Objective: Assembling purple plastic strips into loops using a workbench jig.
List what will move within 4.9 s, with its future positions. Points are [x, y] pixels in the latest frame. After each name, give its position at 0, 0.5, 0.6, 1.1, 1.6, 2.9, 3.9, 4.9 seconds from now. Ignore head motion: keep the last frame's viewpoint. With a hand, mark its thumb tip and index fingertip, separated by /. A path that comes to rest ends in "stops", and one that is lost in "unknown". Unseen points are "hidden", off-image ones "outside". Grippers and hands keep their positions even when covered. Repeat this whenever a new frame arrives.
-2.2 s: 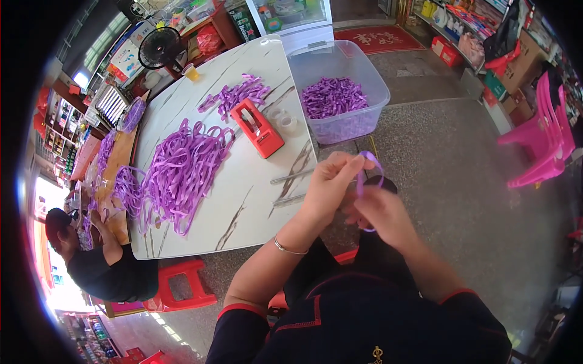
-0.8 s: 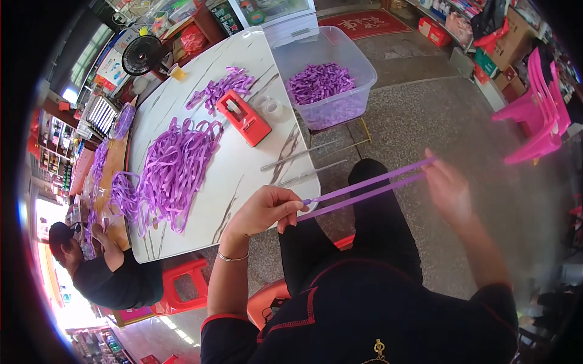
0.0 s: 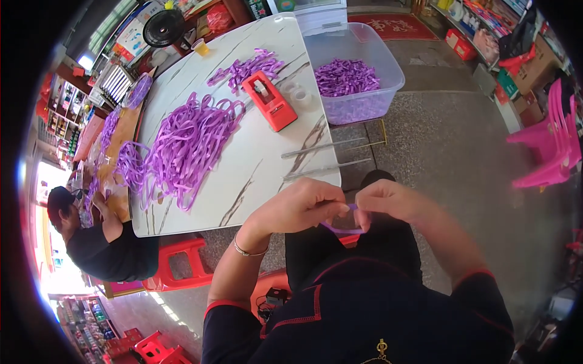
purple plastic strip: [350, 218] [363, 209] [366, 212] [378, 172] [349, 148] [359, 189] [366, 209] [350, 101]
left hand: [345, 210]/[340, 213] [362, 204]/[357, 220] [365, 202]/[361, 218] [334, 143]/[336, 140] [342, 134]/[341, 132] [349, 140]/[343, 139] [347, 135]/[340, 134] [345, 144]/[340, 143]
right hand: [359, 204]/[359, 224] [375, 215]/[376, 218] [378, 214]/[378, 220] [393, 160]/[390, 165] [359, 160]/[354, 160] [366, 233]/[362, 233] [378, 280]/[372, 278] [352, 41]/[336, 49]

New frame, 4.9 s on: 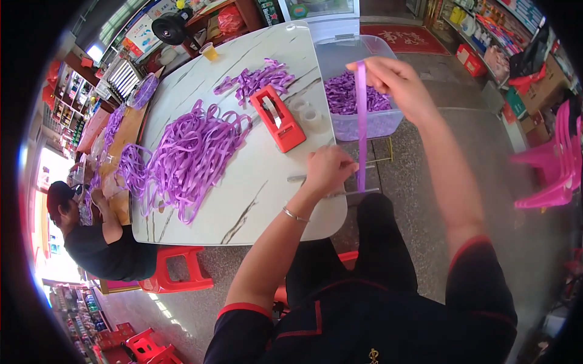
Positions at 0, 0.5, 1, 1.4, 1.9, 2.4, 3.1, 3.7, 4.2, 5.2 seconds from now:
purple plastic strip: [362, 127] [351, 158] [361, 206] [360, 176] [358, 180] [358, 181] [359, 179] [359, 178] [359, 180] [358, 185]
left hand: [352, 169]/[347, 166] [348, 163]/[344, 163] [354, 172]/[350, 169] [351, 168]/[345, 166] [350, 162]/[347, 162] [355, 167]/[350, 166] [356, 165]/[351, 164] [354, 164]/[351, 163] [352, 201]/[361, 198] [355, 209]/[364, 198]
right hand: [370, 66]/[352, 72] [342, 120]/[340, 129] [371, 254]/[365, 254] [372, 170]/[362, 167] [356, 159]/[351, 165] [360, 196]/[360, 200] [362, 193]/[363, 195] [363, 194]/[361, 196] [363, 195]/[362, 200] [274, 111]/[279, 117]

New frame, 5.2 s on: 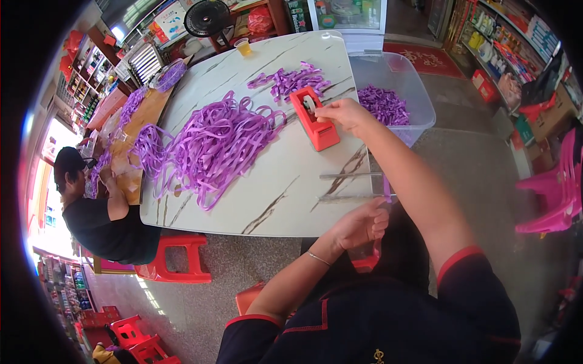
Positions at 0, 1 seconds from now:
right hand: [315, 111]/[317, 117] [358, 144]/[363, 148]

